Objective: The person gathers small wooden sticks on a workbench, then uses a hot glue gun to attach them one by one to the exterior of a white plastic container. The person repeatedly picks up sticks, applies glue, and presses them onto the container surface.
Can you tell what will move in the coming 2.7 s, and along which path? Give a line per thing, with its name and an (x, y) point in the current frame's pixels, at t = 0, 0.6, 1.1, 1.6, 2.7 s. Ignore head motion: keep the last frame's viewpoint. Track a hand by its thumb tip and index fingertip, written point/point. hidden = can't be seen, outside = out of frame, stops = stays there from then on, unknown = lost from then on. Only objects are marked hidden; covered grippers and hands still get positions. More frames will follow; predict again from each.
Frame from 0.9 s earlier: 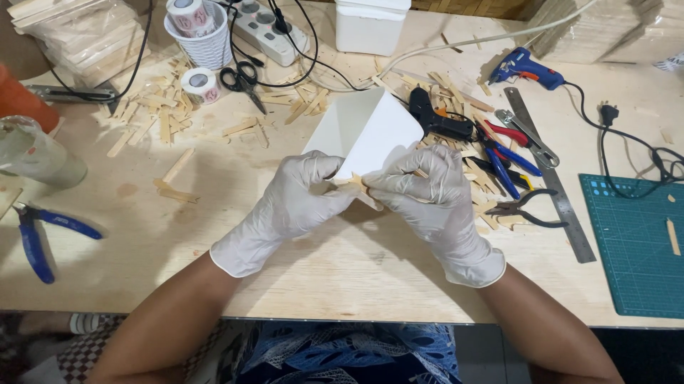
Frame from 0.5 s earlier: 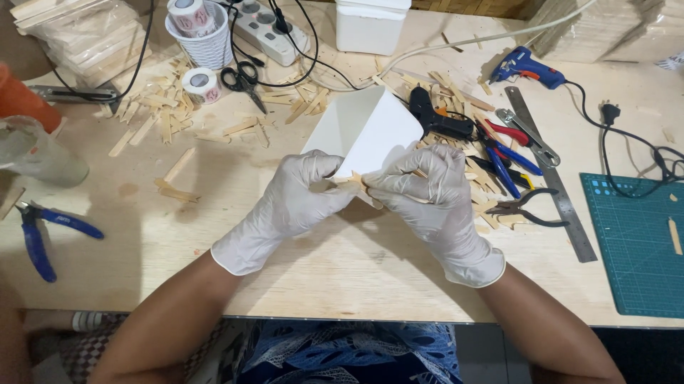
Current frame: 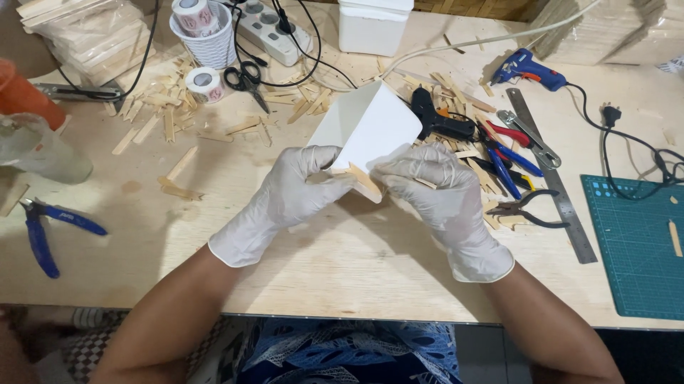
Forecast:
white plastic container: (363, 132) (361, 134) (361, 129) (314, 111) (313, 118)
small thin wooden stick: (423, 182) (416, 185) (418, 178) hidden (405, 168)
left hand: (364, 181)/(366, 170) (359, 181)/(363, 177) (368, 186)/(368, 170) (317, 159)/(327, 154) (327, 165)/(326, 158)
right hand: (370, 179)/(380, 164) (367, 184)/(377, 168) (372, 173)/(376, 159) (395, 151)/(393, 142) (388, 160)/(382, 154)

